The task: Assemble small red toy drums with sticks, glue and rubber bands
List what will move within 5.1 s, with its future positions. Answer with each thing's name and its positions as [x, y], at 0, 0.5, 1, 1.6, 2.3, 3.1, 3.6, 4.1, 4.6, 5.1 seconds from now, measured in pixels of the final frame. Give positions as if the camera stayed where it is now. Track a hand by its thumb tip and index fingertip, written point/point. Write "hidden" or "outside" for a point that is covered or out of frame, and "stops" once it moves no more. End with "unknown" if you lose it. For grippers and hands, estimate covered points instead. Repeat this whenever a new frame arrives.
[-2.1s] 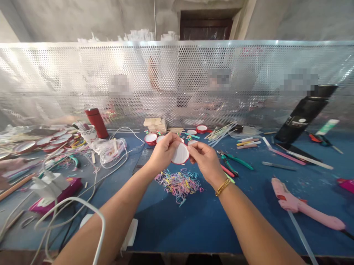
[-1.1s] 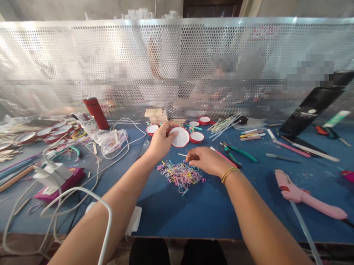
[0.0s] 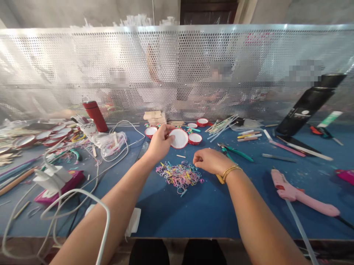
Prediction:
small red toy drum with white skin: [178, 138] [179, 140] [179, 140] [180, 140] [182, 146] [181, 144] [183, 143] [183, 143] [183, 144] [178, 138]
left hand: [174, 138]/[175, 130] [176, 138]/[176, 131] [176, 139]/[173, 134] [181, 143]/[182, 143] [182, 146]/[182, 149] [181, 144]/[182, 146] [186, 146]/[186, 145] [185, 146]/[185, 146] [183, 144]/[183, 146] [176, 140]/[176, 142]
right hand: [198, 164]/[196, 166] [194, 163]/[193, 165] [193, 164]/[192, 167] [190, 143]/[192, 143] [188, 145]/[186, 143] [188, 145]/[187, 148] [190, 143]/[189, 146] [188, 144]/[188, 147] [188, 144]/[187, 146] [192, 144]/[194, 152]

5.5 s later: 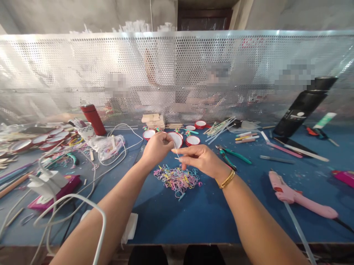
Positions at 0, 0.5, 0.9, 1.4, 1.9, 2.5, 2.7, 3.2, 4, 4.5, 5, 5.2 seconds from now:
small red toy drum with white skin: [174, 141] [173, 140] [182, 146] [185, 151] [186, 150] [187, 150] [187, 150] [188, 150] [186, 149] [188, 148] [183, 146] [182, 148]
thin pale rubber band: [177, 153] [188, 146] [184, 158] [182, 160] [184, 159] [185, 154] [185, 154] [185, 154] [184, 149] hidden hidden hidden
left hand: [171, 144]/[172, 146] [169, 139]/[170, 136] [180, 142]/[178, 138] [184, 146]/[182, 142] [187, 146]/[182, 142] [188, 146]/[182, 141] [188, 146]/[182, 141] [188, 145]/[183, 141] [187, 144]/[180, 139] [187, 143]/[181, 139] [180, 142]/[178, 138] [179, 143]/[177, 139]
right hand: [179, 159]/[172, 152] [180, 159]/[184, 130] [178, 164]/[186, 134] [177, 169]/[183, 138] [177, 169]/[183, 138] [177, 170]/[183, 138] [177, 170]/[184, 138] [177, 170]/[183, 138] [183, 151]/[182, 141] [187, 147]/[187, 141] [189, 156]/[188, 156] [191, 160]/[189, 161]

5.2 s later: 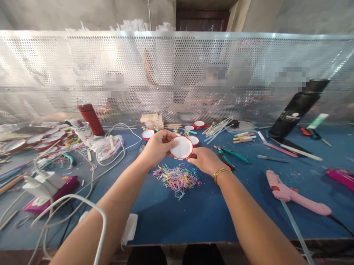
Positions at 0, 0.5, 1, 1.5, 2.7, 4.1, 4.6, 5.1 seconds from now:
small red toy drum with white skin: [181, 147] [178, 147] [176, 147] [176, 147] [176, 145] [179, 160] [180, 160] [180, 165]
thin pale rubber band: hidden hidden hidden hidden [189, 166] [185, 148] [186, 148] [188, 151]
left hand: [179, 142]/[177, 139] [176, 140]/[175, 138] [175, 141]/[173, 138] [174, 141]/[173, 137] [174, 139]/[173, 137] [185, 153]/[187, 151] [186, 151]/[187, 149] [187, 156]/[188, 153]
right hand: [190, 160]/[188, 161] [179, 181]/[178, 173] [183, 165]/[180, 165] [189, 172]/[188, 172] [191, 165]/[191, 167] [186, 149]/[188, 151] [188, 150]/[190, 152] [189, 148]/[192, 150]

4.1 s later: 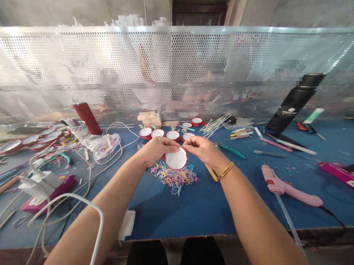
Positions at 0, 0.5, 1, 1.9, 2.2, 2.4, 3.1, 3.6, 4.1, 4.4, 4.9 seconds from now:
small red toy drum with white skin: [176, 158] [177, 157] [177, 162] [184, 157] [185, 172] [178, 159] [171, 144] [180, 144] [181, 147] [181, 149] [181, 151]
thin pale rubber band: [181, 146] [183, 146] [184, 148] [186, 144] [189, 151] [187, 147] [188, 141] [178, 154] [178, 159] stops
left hand: [182, 150]/[183, 148] [182, 148]/[184, 147] [183, 153]/[184, 150] [188, 148]/[187, 147] [191, 161]/[193, 158] [184, 149]/[184, 146] [172, 135]/[170, 136] [175, 137]/[175, 140] [175, 143]/[172, 146] [176, 146]/[173, 148] [178, 146]/[174, 149]
right hand: [182, 147]/[184, 148] [184, 147]/[186, 149] [185, 145]/[188, 147] [188, 145]/[193, 144] [188, 144]/[193, 146] [190, 141]/[194, 146] [181, 148]/[186, 120] [175, 158]/[177, 133] [173, 165]/[179, 135] [173, 167]/[176, 138] [173, 169]/[176, 140]

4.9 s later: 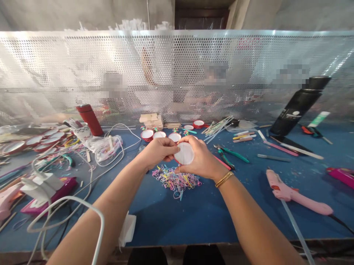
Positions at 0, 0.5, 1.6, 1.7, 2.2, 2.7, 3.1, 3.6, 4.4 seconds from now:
small red toy drum with white skin: [184, 154] [185, 147] [185, 144] [184, 144] [183, 146] [179, 147] [184, 145] [187, 143] [186, 146]
thin pale rubber band: [180, 165] [180, 160] [179, 154] hidden hidden hidden hidden hidden hidden
left hand: [180, 149]/[176, 152] [180, 144]/[176, 146] [180, 143]/[176, 141] [179, 142]/[175, 140] [180, 143]/[175, 142] [174, 144]/[173, 145] [176, 144]/[176, 141] [182, 149]/[183, 138] [183, 155]/[183, 141]
right hand: [175, 172]/[178, 143] [175, 168]/[180, 137] [173, 162]/[179, 135] [174, 158]/[179, 135] [183, 146]/[184, 138] [184, 142]/[180, 136] [190, 139]/[185, 137] [193, 138]/[188, 136] [193, 140]/[188, 139]

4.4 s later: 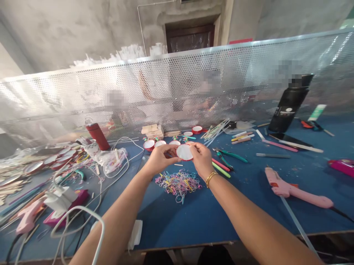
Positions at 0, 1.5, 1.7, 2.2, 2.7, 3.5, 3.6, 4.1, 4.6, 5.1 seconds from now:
small red toy drum with white skin: [185, 152] [185, 155] [186, 154] [187, 155] [182, 155] [178, 161] [177, 161] [179, 159] [181, 159] [185, 155]
left hand: [182, 160]/[181, 148] [183, 163]/[183, 153] [182, 162]/[183, 152] [183, 160]/[183, 158] [175, 150]/[177, 150] [174, 155]/[174, 156] [174, 154]/[174, 157] [174, 151]/[175, 154] [178, 152]/[177, 154] [180, 165]/[183, 150]
right hand: [190, 146]/[186, 145] [190, 147]/[186, 148] [190, 149]/[186, 150] [190, 150]/[187, 152] [188, 147]/[184, 146] [182, 153]/[182, 157] [182, 153]/[182, 156] [184, 151]/[183, 154] [186, 149]/[180, 151] [190, 145]/[185, 148]

